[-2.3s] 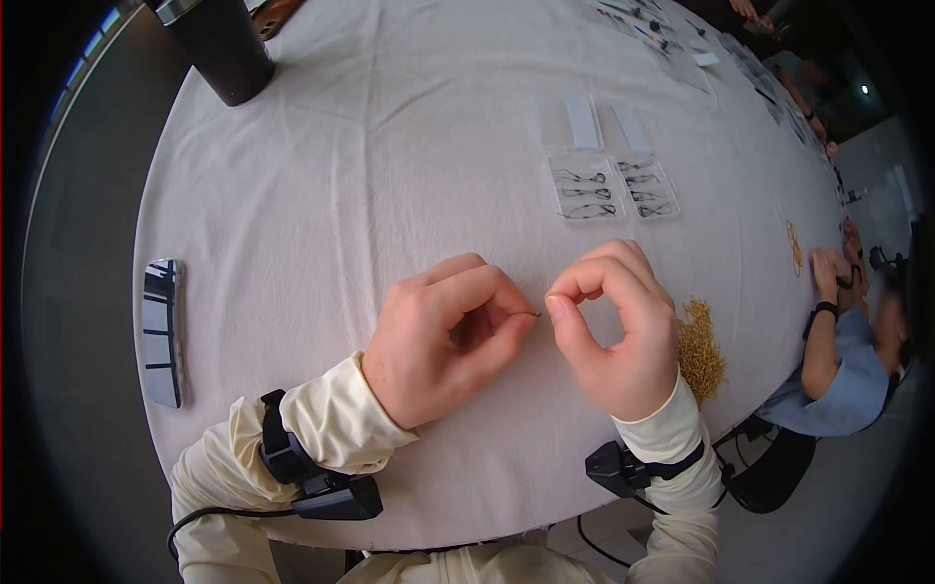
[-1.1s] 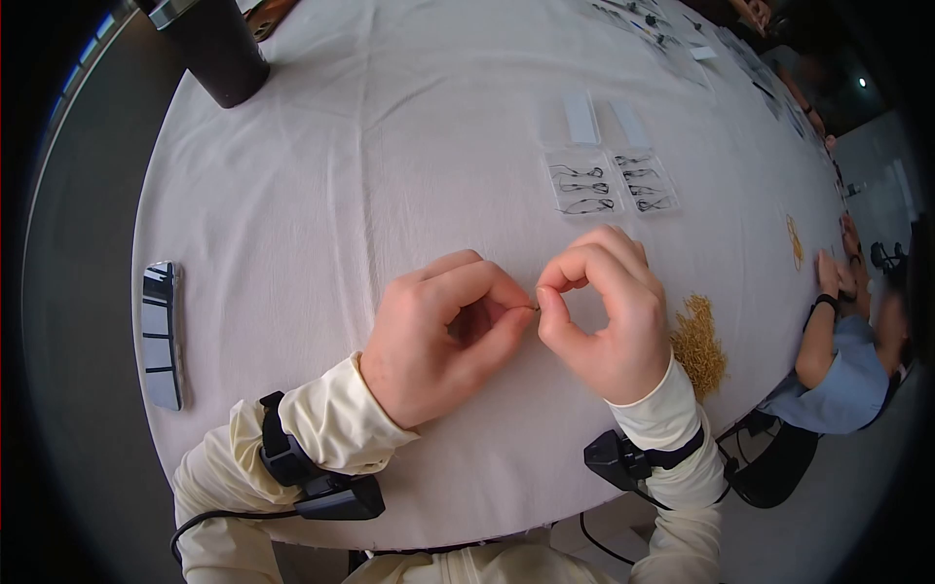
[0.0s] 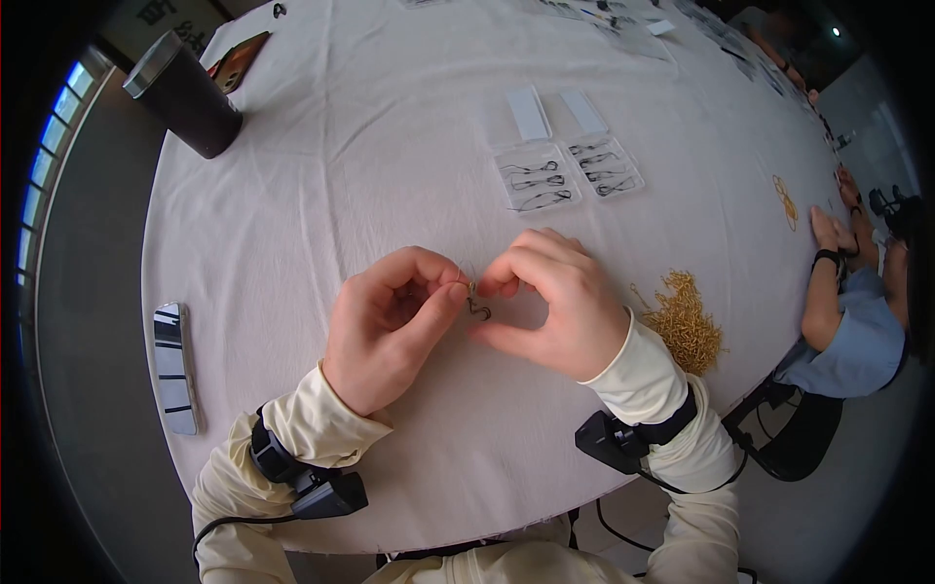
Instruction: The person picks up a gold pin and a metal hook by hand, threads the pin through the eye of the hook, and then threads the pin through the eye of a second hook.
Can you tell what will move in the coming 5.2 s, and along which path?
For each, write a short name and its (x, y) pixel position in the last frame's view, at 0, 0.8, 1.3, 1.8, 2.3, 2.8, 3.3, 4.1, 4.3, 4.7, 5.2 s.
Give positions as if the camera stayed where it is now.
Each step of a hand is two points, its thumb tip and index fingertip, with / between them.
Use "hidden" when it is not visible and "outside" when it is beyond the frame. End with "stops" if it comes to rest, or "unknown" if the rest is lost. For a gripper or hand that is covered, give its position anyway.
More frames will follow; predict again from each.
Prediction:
gold pin with bunch of dark metal hooks: (476, 302) (475, 296) (467, 290) (469, 294) (475, 284) (458, 280) (458, 278) (455, 276) (456, 276) (458, 274) (473, 282)
left hand: (460, 291)/(459, 293) (454, 283)/(454, 285) (454, 284)/(454, 285) (453, 287)/(449, 285) (451, 282)/(451, 290) (441, 265)/(449, 283) (440, 263)/(451, 278) (436, 254)/(448, 273) (434, 253)/(446, 270) (435, 260)/(446, 273) (454, 293)/(455, 285)
right hand: (487, 320)/(497, 296) (488, 315)/(496, 300) (482, 315)/(493, 310) (498, 311)/(507, 306) (507, 303)/(514, 283) (481, 299)/(488, 290) (479, 287)/(489, 291) (475, 290)/(489, 290) (476, 287)/(487, 287) (480, 286)/(490, 282) (491, 291)/(503, 283)

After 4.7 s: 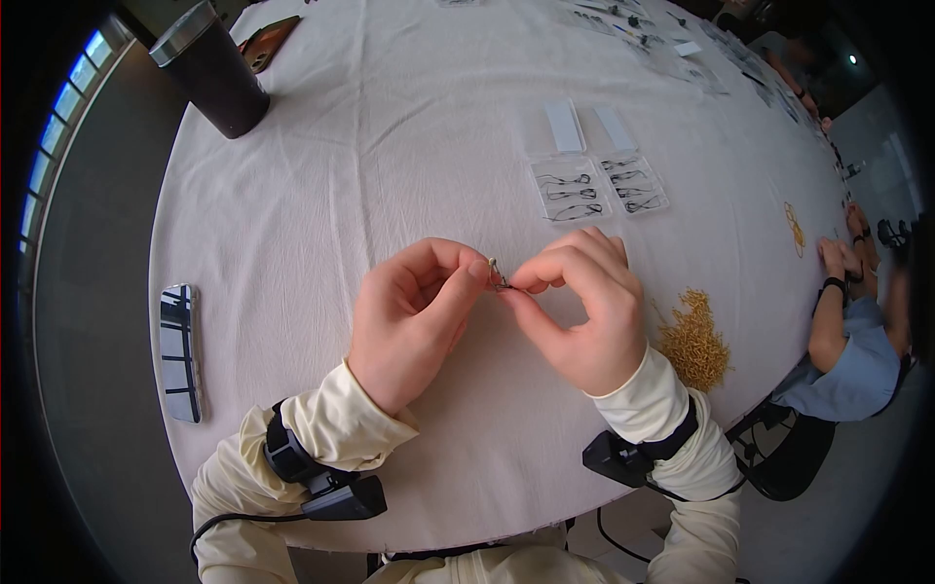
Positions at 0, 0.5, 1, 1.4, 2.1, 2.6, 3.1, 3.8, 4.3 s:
gold pin with bunch of dark metal hooks: (498, 277) (512, 286) (514, 287) (515, 293) (505, 280) (504, 279) (507, 280) stops
left hand: (478, 262)/(486, 275) (493, 296)/(494, 288) (499, 301)/(495, 290) (495, 305)/(491, 294) (491, 283)/(489, 280) (494, 285)/(494, 281) (498, 288)/(491, 281) (485, 284)/(487, 288) (480, 282)/(474, 286)
right hand: (516, 291)/(530, 288) (527, 297)/(542, 290) (526, 297)/(542, 293) (526, 304)/(539, 298) (520, 297)/(531, 292) (520, 294)/(527, 284) (523, 291)/(527, 282) (545, 294)/(548, 288) (550, 289)/(549, 281)

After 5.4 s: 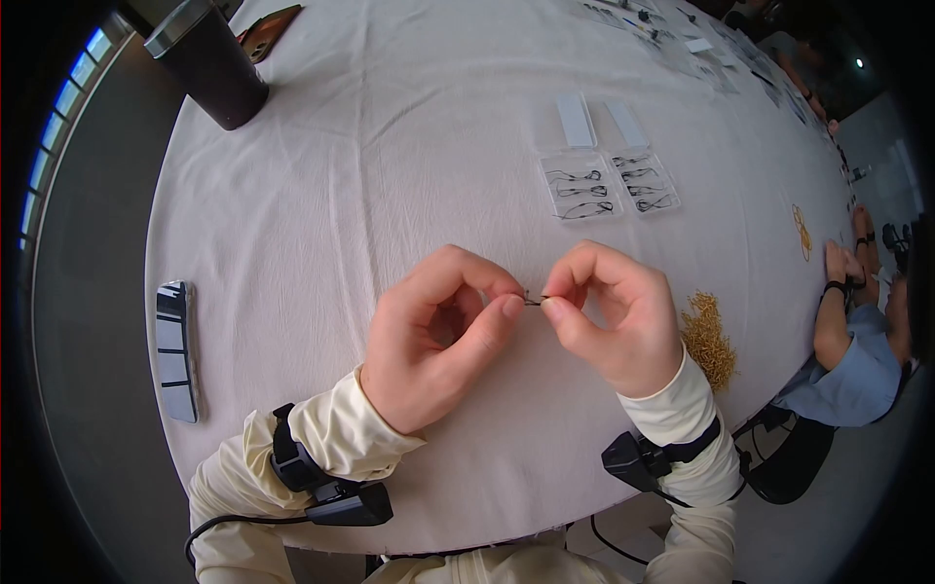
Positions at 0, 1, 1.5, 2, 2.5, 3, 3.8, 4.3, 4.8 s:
left hand: (513, 304)/(505, 305) (505, 296)/(507, 297) (484, 284)/(487, 292) (497, 292)/(502, 300) (507, 289)/(510, 295) (496, 299)/(508, 292) (499, 300)/(500, 286) (492, 289)/(497, 287) (494, 299)/(490, 289)
right hand: (545, 308)/(549, 295) (551, 292)/(547, 282) (542, 313)/(535, 308) (543, 305)/(541, 296) (542, 300)/(550, 293) (545, 291)/(561, 292) (540, 299)/(562, 295) (538, 304)/(551, 300) (537, 314)/(548, 305)

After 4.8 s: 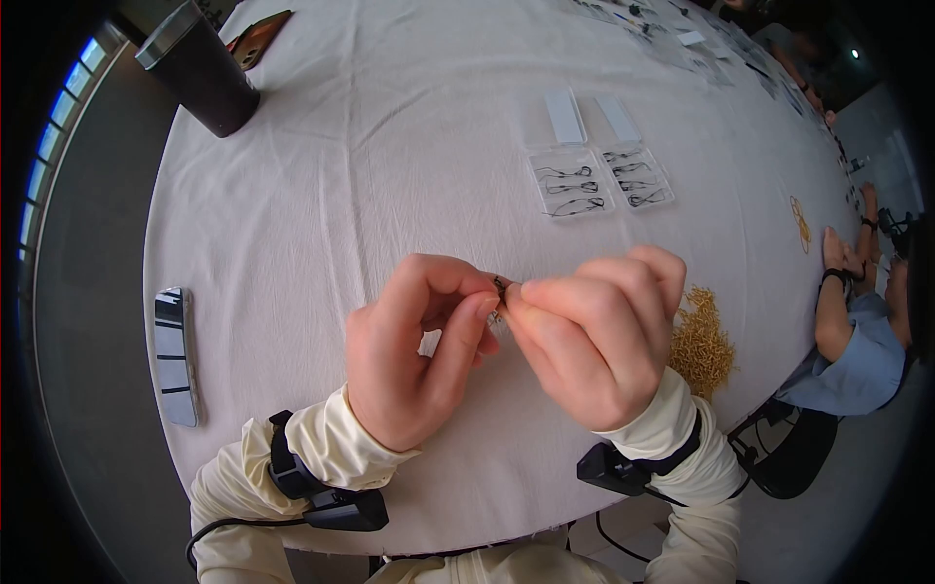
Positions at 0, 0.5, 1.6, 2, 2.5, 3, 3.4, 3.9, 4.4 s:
gold pin with bunch of dark metal hooks: (498, 298) (494, 302) (520, 304) (517, 318) (507, 310) (505, 313) (505, 318) (503, 327) (506, 328)
left hand: (480, 299)/(475, 288) (474, 294)/(474, 290) (491, 316)/(488, 305) (485, 314)/(487, 307) (482, 306)/(488, 302) (480, 291)/(484, 297) (486, 293)/(490, 299) (489, 298)/(491, 302) (498, 302)/(499, 306)
right hand: (525, 313)/(534, 303) (526, 314)/(543, 327) (540, 320)/(551, 287) (515, 326)/(539, 292) (527, 307)/(520, 298) (529, 307)/(530, 301) (531, 311)/(545, 309) (522, 320)/(533, 315) (524, 328)/(532, 321)

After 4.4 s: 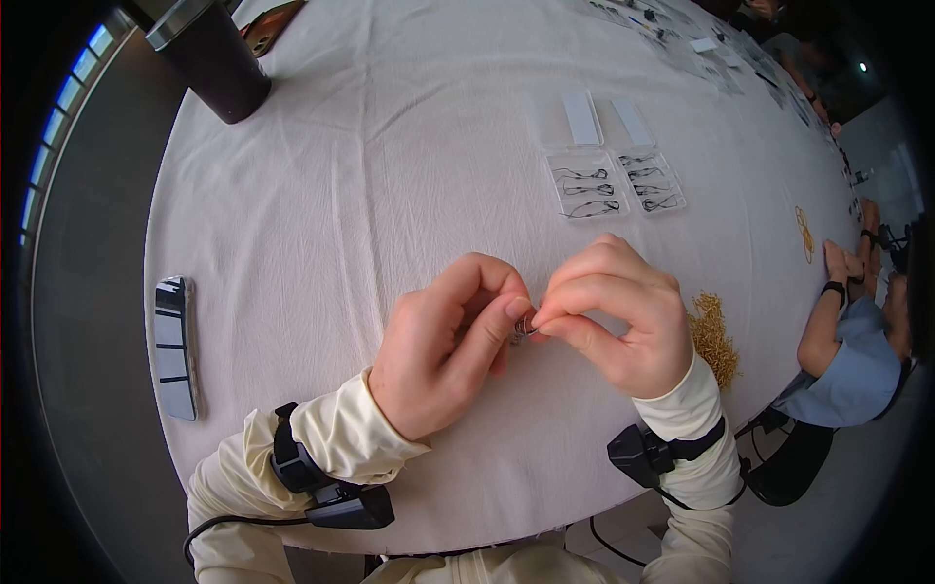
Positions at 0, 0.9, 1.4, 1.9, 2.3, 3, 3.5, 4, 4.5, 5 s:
gold pin with bunch of dark metal hooks: (523, 327) (525, 321) (521, 312) (527, 312) (531, 317) (531, 324) (530, 323) (550, 311) stops
left hand: (516, 301)/(516, 305) (515, 294)/(517, 306) (503, 278)/(509, 291) (504, 279)/(510, 289) (512, 289)/(514, 294) (518, 295)/(517, 304) (515, 302)/(515, 306) (523, 304)/(528, 294) (529, 317)/(523, 310) (519, 323)/(521, 308)
right hand: (541, 327)/(550, 320) (550, 302)/(553, 294) (552, 301)/(546, 282) (553, 307)/(544, 299) (553, 317)/(550, 310) (547, 319)/(546, 316) (538, 318)/(535, 318) (563, 309)/(560, 302) (563, 301)/(564, 283) (555, 325)/(567, 314)

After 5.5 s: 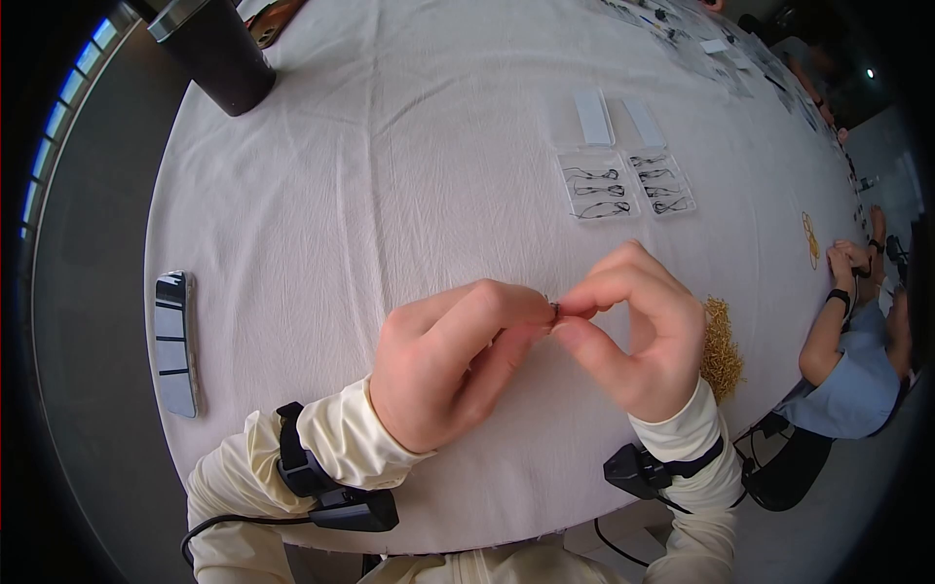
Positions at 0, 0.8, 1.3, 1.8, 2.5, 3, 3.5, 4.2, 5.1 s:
gold pin with bunch of dark metal hooks: (555, 312) (551, 314) (548, 314) (549, 323) (545, 324) (541, 327) (543, 329) (543, 332) (546, 324)
left hand: (520, 322)/(527, 314) (524, 318)/(520, 300) (522, 330)/(513, 302) (522, 335)/(517, 315) (522, 333)/(513, 309) (523, 335)/(517, 311) (520, 333)/(515, 309) (519, 332)/(517, 307) (524, 330)/(526, 305)
right hand: (556, 324)/(568, 310) (565, 322)/(570, 315) (566, 329)/(569, 319) (561, 332)/(568, 323) (564, 330)/(572, 320) (561, 332)/(565, 323) (566, 333)/(572, 328) (563, 337)/(568, 332) (563, 329)/(571, 323)

